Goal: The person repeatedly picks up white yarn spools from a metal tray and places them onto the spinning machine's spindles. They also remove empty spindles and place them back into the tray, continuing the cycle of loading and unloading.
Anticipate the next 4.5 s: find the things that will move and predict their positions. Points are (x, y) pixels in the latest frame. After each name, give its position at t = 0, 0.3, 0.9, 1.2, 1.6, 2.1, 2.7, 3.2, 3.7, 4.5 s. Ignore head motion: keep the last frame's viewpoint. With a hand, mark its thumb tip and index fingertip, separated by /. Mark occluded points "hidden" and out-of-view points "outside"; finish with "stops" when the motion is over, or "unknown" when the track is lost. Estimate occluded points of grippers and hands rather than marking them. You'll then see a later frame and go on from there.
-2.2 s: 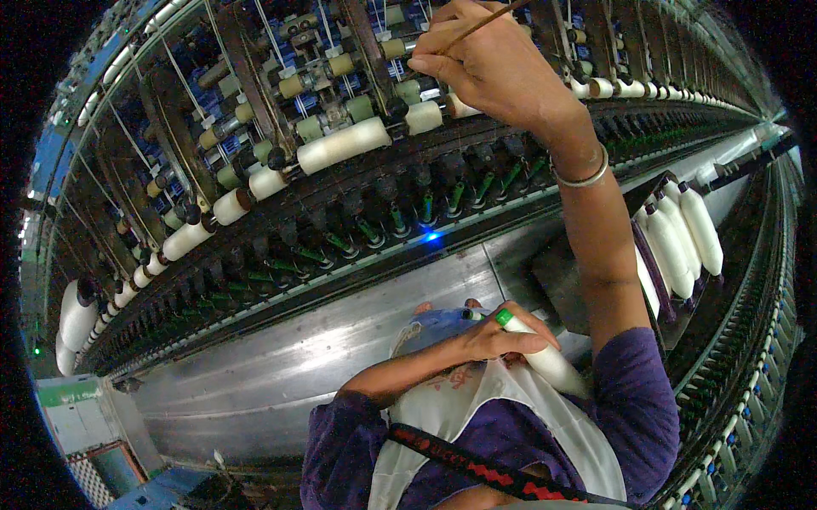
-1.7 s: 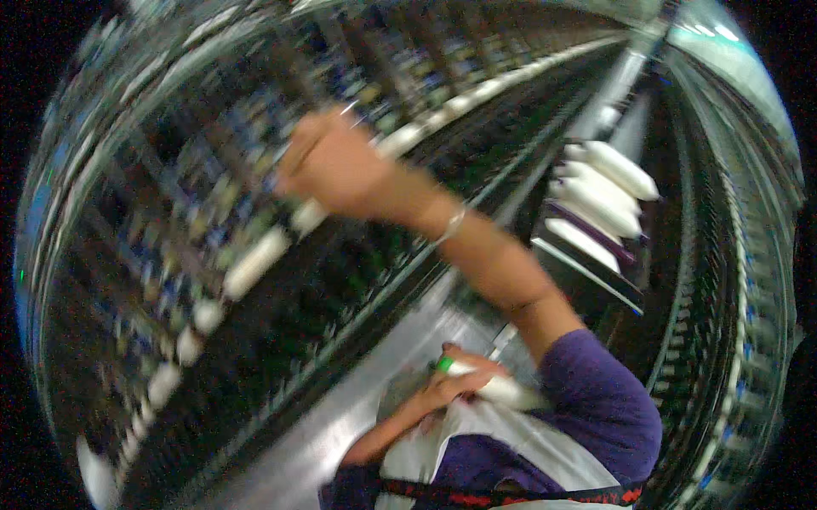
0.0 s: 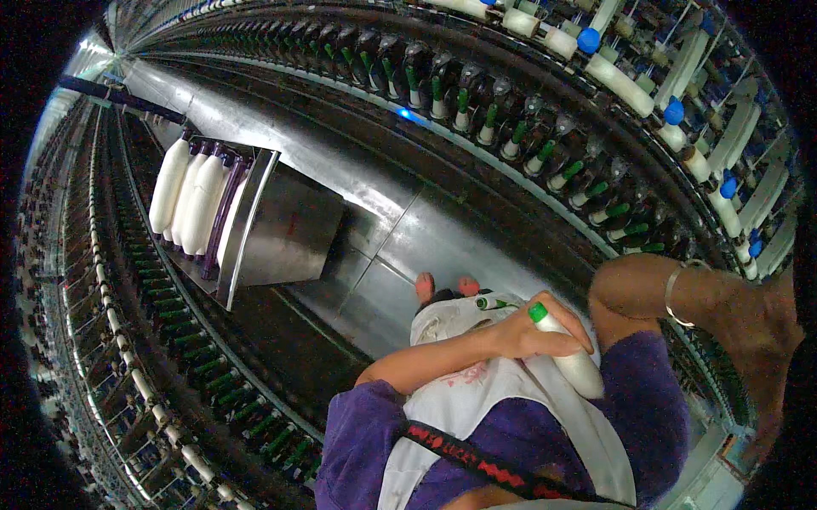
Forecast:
small yarn bobbin with green tube: (567, 352) (516, 311) (332, 185) (331, 196) (361, 211) (428, 220) hidden hidden hidden hidden
metal spool cart: (243, 219) (243, 219) (243, 219) (243, 219) (243, 219) hidden hidden (228, 215) (233, 209) (288, 254)
white yarn spool on purple tube: (202, 204) (202, 204) (202, 204) (202, 204) (202, 204) (202, 204) (202, 204) (202, 204) (202, 204) (280, 245)
left hand: (573, 354)/(584, 350) (522, 307)/(533, 307) (259, 129)/(269, 140) (349, 132)/(360, 104) outside (387, 34)/(387, 29) (418, 220)/(431, 205) (254, 251)/(231, 240) (278, 245)/(267, 238) (381, 297)/(372, 301)

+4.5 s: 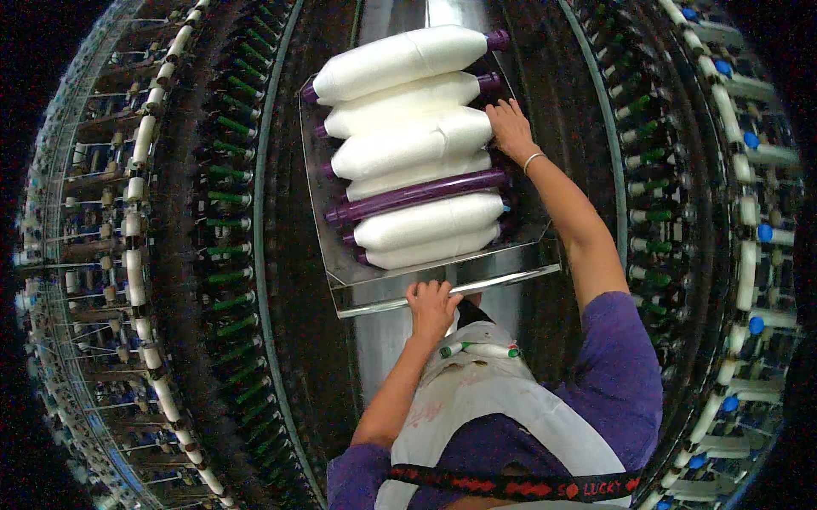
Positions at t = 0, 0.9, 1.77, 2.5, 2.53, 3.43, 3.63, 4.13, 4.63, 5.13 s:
metal spool cart: (424, 172) (442, 215) (442, 215) (435, 232) (434, 231) (443, 244) (464, 259) (464, 259) (457, 252) (464, 247)
white yarn spool on purple tube: (411, 144) (489, 452) outside outside stops
white yarn spool on purple tube: (401, 64) (401, 64) (401, 64) (401, 64) (401, 64) (458, 230) (531, 326) hidden (716, 488) (712, 502)
empty purple tube: (417, 196) (417, 196) (417, 196) (417, 196) (417, 196) (417, 196) (417, 196) (417, 196) (417, 196) (452, 260)
left hand: (457, 297)/(447, 289) (494, 460)/(540, 444) outside (429, 322)/(415, 304) (430, 323)/(417, 307) (414, 288)/(429, 263) (508, 348)/(532, 305) (538, 422)/(591, 392) (422, 349)/(437, 318) (448, 361)/(461, 328)
right hand: (499, 126)/(491, 111) (478, 501)/(485, 491) outside (508, 350)/(515, 333) (512, 325)/(522, 306) (506, 325)/(524, 297) (553, 416)/(577, 401) outside unknown

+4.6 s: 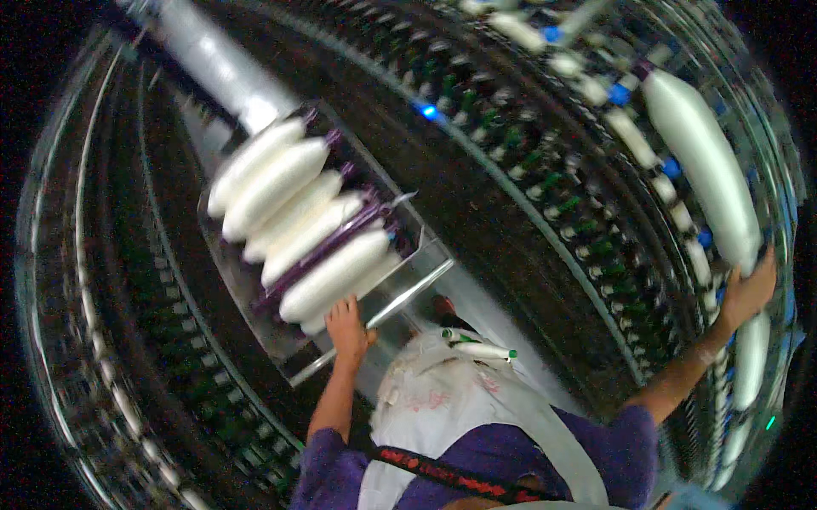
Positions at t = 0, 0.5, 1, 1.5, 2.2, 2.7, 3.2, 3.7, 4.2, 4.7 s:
metal spool cart: (319, 240) (319, 233) (310, 224) (315, 246) (272, 282) (272, 282) (272, 282) (272, 282) (309, 239) (300, 232)
white yarn spool on purple tube: (274, 187) (274, 187) (290, 193) (296, 216) (232, 321) (294, 447) outside outside outside outside
empty purple tube: (320, 255) (325, 249) (302, 184) stops
left hand: (366, 330)/(353, 297) (389, 322)/(372, 289) (387, 325)/(372, 293) (389, 312)/(368, 283) (289, 459)/(231, 375) (325, 479)/(293, 447) outside outside (362, 363)/(320, 330) (322, 352)/(316, 345)
right hand: (740, 255)/(761, 238) (385, 207)/(375, 183) (356, 162)/(339, 165) (389, 209)/(379, 235) (405, 340)/(376, 379) (349, 386)/(295, 383) outside (246, 434)/(206, 438) (423, 278)/(406, 240) (391, 333)/(375, 300)

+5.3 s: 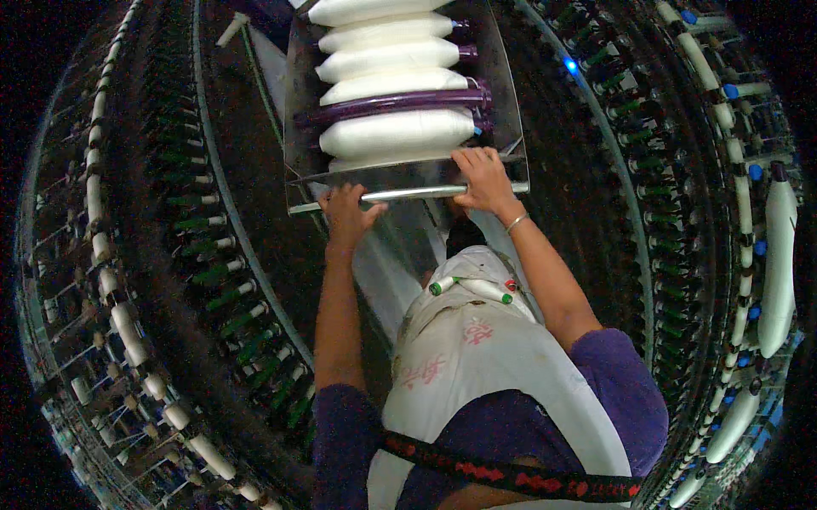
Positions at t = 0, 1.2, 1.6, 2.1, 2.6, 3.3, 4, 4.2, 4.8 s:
metal spool cart: (402, 96) (386, 45) (378, 52) outside outside (390, 26) (382, 29) (374, 26) outside
white yarn spool on purple tube: (397, 131) (395, 86) (406, 42) outside outside hidden hidden hidden hidden
left hand: (385, 207)/(362, 192) (409, 135)/(394, 132) (405, 132)/(388, 124) outside outside (438, 108)/(438, 50) (441, 112)/(432, 75) (438, 105)/(433, 72) (410, 44)/(395, 15)
right hand: (460, 194)/(456, 155) (471, 74)/(457, 68) (506, 57)/(490, 45) (584, 92)/(508, 75) (513, 123)/(536, 80) unknown

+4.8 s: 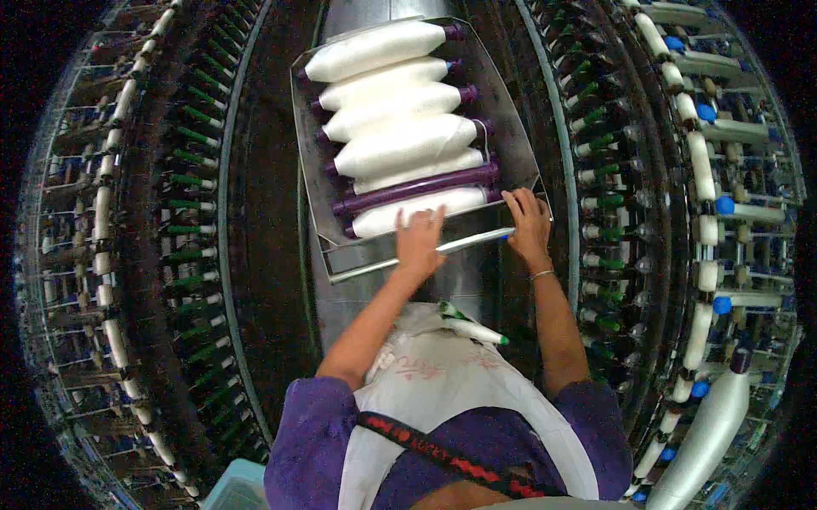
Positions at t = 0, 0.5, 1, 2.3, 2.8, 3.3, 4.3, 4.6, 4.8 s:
metal spool cart: (419, 147) (396, 98) (394, 81) (383, 69) stops
white yarn spool on purple tube: (406, 144) (406, 144) (406, 144) (406, 144) (384, 76) (345, 38) (252, 230) (219, 232) (173, 217)
strand of white fiber: hidden hidden (458, 72) (400, 140) hidden hidden hidden hidden hidden
left hand: (440, 254)/(442, 212) (403, 213)/(400, 173) (379, 168)/(380, 133) (396, 178)/(399, 172) (420, 247)/(425, 247) (356, 115)/(390, 101) (201, 283)/(193, 219) (215, 298)/(194, 240) (219, 256)/(202, 220)
right hand: (516, 231)/(507, 195) (469, 129)/(472, 110) (466, 69)/(466, 69) (416, 109)/(412, 97) (447, 73)/(447, 64) (458, 86)/(434, 81) (312, 146)/(287, 131) (422, 187)/(363, 191) (391, 210)/(352, 213)

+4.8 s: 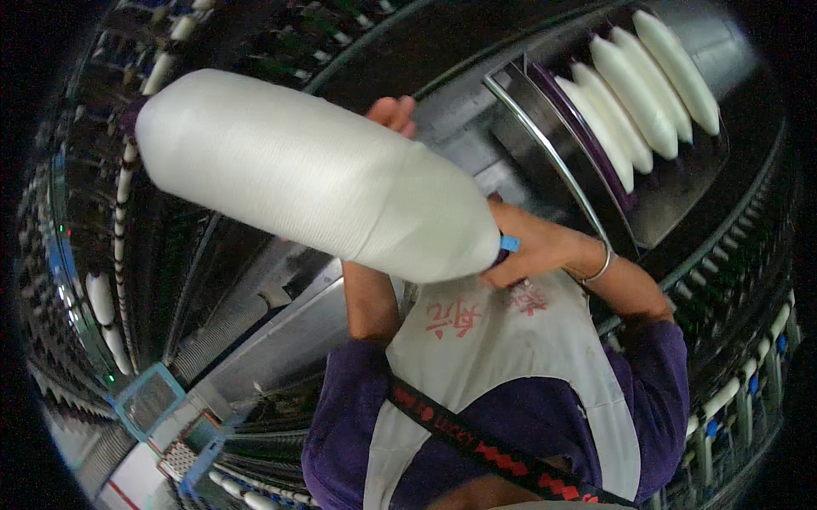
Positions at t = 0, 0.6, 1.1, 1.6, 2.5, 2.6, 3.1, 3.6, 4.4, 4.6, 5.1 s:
white yarn spool on purple tube: (319, 176) (269, 223) (80, 202) (90, 197) (86, 206) stops
white yarn spool on purple tube: (677, 71) (677, 71) (677, 71) (677, 71) (661, 56) (656, 55) (638, 79) (621, 73) outside outside (236, 34)
left hand: (330, 163)/(350, 102) (284, 257)/(282, 196) (110, 197)/(89, 210) (104, 193)/(76, 207) (505, 130)/(518, 109) (508, 132)/(521, 113) (609, 54)/(618, 33) (487, 118)/(481, 121) outside (238, 9)/outside (208, 85)/(237, 22)
right hand: (486, 287)/(465, 242) (401, 177)/(370, 144) (107, 117)/(93, 124) (148, 153)/(128, 147) (700, 120)/(706, 116) (696, 119)/(700, 118) (650, 167)/(665, 155) (614, 188)/(604, 168) (467, 128)/(442, 82) (436, 96)/(425, 77) (383, 65)/(376, 4)

